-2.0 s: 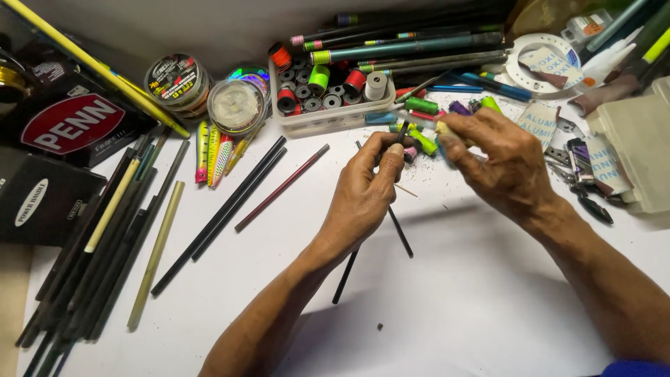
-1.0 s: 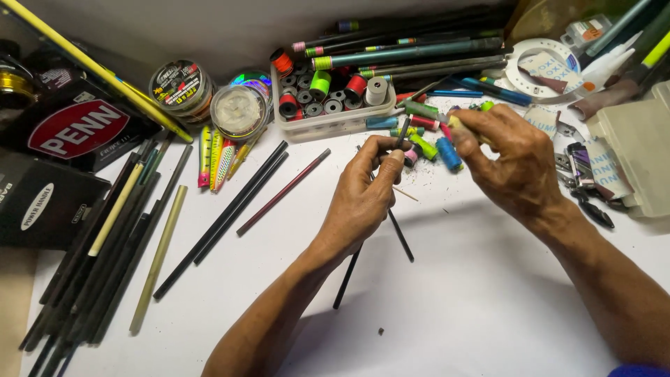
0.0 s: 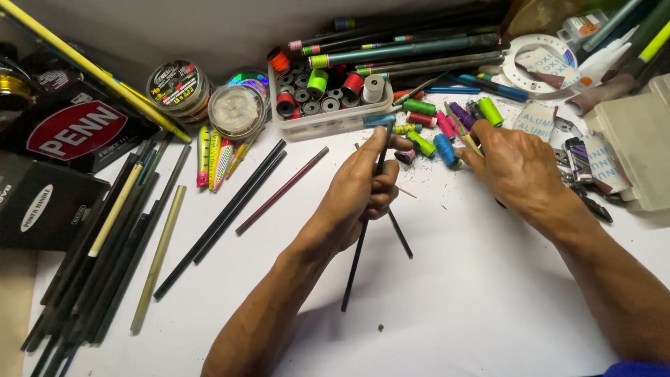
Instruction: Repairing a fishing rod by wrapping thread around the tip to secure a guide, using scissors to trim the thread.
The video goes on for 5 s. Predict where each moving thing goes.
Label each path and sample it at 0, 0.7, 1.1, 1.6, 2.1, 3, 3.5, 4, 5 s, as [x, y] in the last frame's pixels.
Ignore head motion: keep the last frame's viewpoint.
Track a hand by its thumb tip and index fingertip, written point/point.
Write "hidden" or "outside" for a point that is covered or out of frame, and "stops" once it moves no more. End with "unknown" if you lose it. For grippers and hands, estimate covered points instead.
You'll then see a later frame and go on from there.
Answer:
thin black fishing rod section: [367, 216] [358, 212] [359, 200] [358, 199] [368, 201] [363, 221] [357, 231] stops
yellow utility knife: [474, 155] [474, 169] stops
sandpaper piece with blue lettering: [535, 123] [530, 138] [528, 146] [539, 125] [521, 107] [404, 133] [411, 132] [408, 133] [407, 143]
left hand: [381, 127]/[413, 149] [370, 138]/[389, 130] [366, 139]/[389, 120] [374, 134]/[384, 118] [378, 148]/[399, 120] [391, 159]/[401, 127] [390, 166]/[395, 137] [392, 167]/[399, 139] [394, 168]/[405, 146]
right hand: [462, 151]/[484, 141] [484, 127]/[488, 111] [500, 158]/[503, 142] [515, 144]/[538, 100] [551, 96]/[549, 109] [407, 162]/[400, 133] [428, 142]/[411, 126] [421, 148]/[402, 132] [418, 155]/[398, 143]

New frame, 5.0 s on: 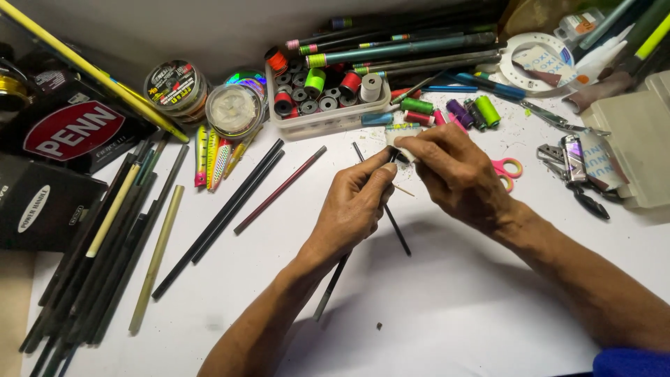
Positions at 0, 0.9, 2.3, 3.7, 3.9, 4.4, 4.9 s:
thin black fishing rod section: [357, 232] [364, 237] [370, 225] [370, 236] [369, 236] [370, 239] [370, 243]
sandpaper piece with blue lettering: [403, 139] [407, 140] [414, 125] [404, 142] [400, 152] stops
left hand: [391, 166]/[402, 144] [402, 174]/[408, 144] [400, 175]/[405, 144] [397, 169]/[414, 149] [394, 166]/[417, 166] stops
right hand: [416, 153]/[395, 141] [421, 155]/[398, 144] [435, 138]/[413, 126] [418, 153]/[397, 141] [414, 161]/[391, 149] stops

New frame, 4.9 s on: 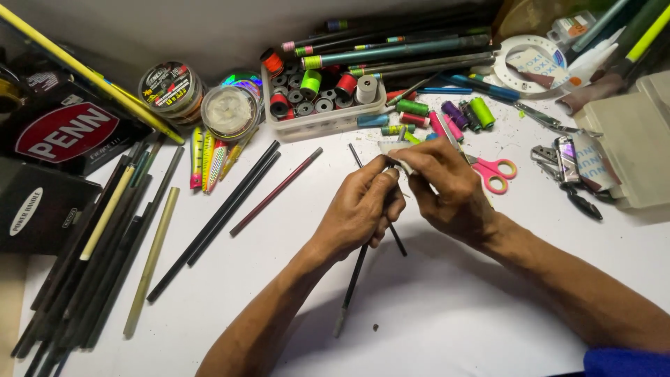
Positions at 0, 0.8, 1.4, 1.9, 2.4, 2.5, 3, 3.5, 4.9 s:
sandpaper piece with blue lettering: [396, 154] [398, 148] [413, 142] [414, 140] [416, 135] [410, 139] [428, 123] [407, 139] [404, 142]
left hand: [393, 172]/[415, 163] [393, 172]/[414, 153] [403, 173]/[418, 152] [403, 173]/[420, 152] [402, 175]/[422, 153] [403, 174]/[423, 158] [400, 167]/[417, 151] stops
right hand: [410, 163]/[387, 153] [414, 159]/[395, 149] [425, 148]/[405, 136] [424, 140]/[408, 132] [425, 140]/[411, 131] [419, 149]/[403, 142] [437, 131]/[428, 119] [412, 150]/[402, 142] [414, 153]/[400, 143]

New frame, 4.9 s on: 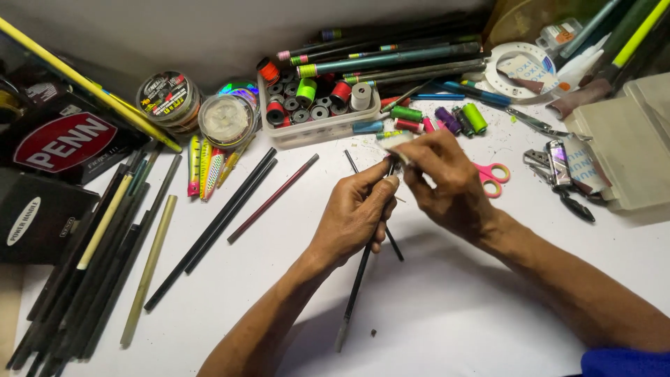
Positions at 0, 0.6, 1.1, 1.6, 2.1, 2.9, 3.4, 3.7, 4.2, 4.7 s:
sandpaper piece with blue lettering: [397, 148] [405, 140] [406, 141] [405, 138] [407, 137] [409, 138] [409, 138] [402, 143] [407, 137] [400, 145]
right hand: [407, 158]/[392, 148] [414, 149]/[402, 141] [414, 148]/[400, 140] [419, 143]/[407, 136] [413, 145]/[406, 139] [416, 146]/[406, 136] [416, 145]/[406, 138] [408, 158]/[399, 151] [412, 151]/[402, 145] [405, 160]/[395, 151]

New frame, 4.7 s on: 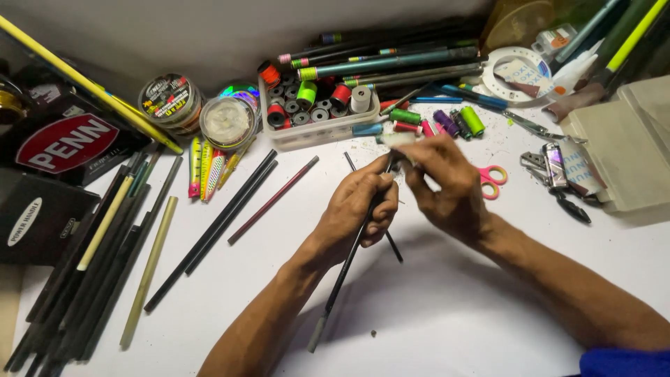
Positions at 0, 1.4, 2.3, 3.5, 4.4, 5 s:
thin black fishing rod section: [354, 249] [365, 177] [400, 121] [411, 129] [376, 210] [374, 210]
sandpaper piece with blue lettering: [399, 145] [426, 197] stops
left hand: [387, 178]/[412, 157] [398, 169]/[387, 175] [306, 129]/[315, 121] [318, 144]/[324, 175] [402, 171]/[418, 173] [393, 168]/[412, 171]
right hand: [404, 160]/[395, 150] [446, 107]/[443, 127] [488, 112]/[481, 113] [500, 100]/[494, 94] [459, 100]/[453, 121] [457, 109]/[455, 122]

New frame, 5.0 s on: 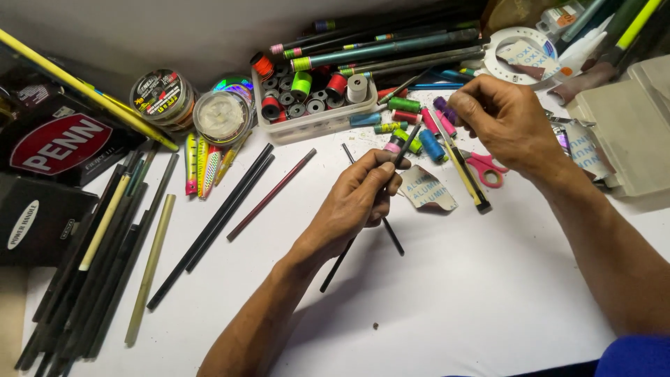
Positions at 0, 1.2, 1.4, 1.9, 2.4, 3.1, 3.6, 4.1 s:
thin black fishing rod section: [371, 207] [365, 235] [363, 239] [363, 239] [363, 231] [365, 230] [368, 225] [365, 242]
sandpaper piece with blue lettering: [427, 190] [395, 141] [395, 144] [388, 145] [400, 127] [403, 124] [425, 102] [396, 140]
left hand: [389, 163]/[408, 165] [391, 165]/[406, 143] [391, 168]/[410, 152] [386, 165]/[402, 139] [391, 172]/[405, 144] [384, 175]/[404, 148] [388, 174]/[409, 140] [388, 173]/[407, 142]
right hand: [454, 99]/[452, 113] [406, 155]/[396, 148] [405, 157]/[393, 153] [404, 159]/[392, 153] [410, 142]/[402, 131] [415, 136]/[404, 132] [436, 125]/[427, 114] [409, 157]/[394, 148]

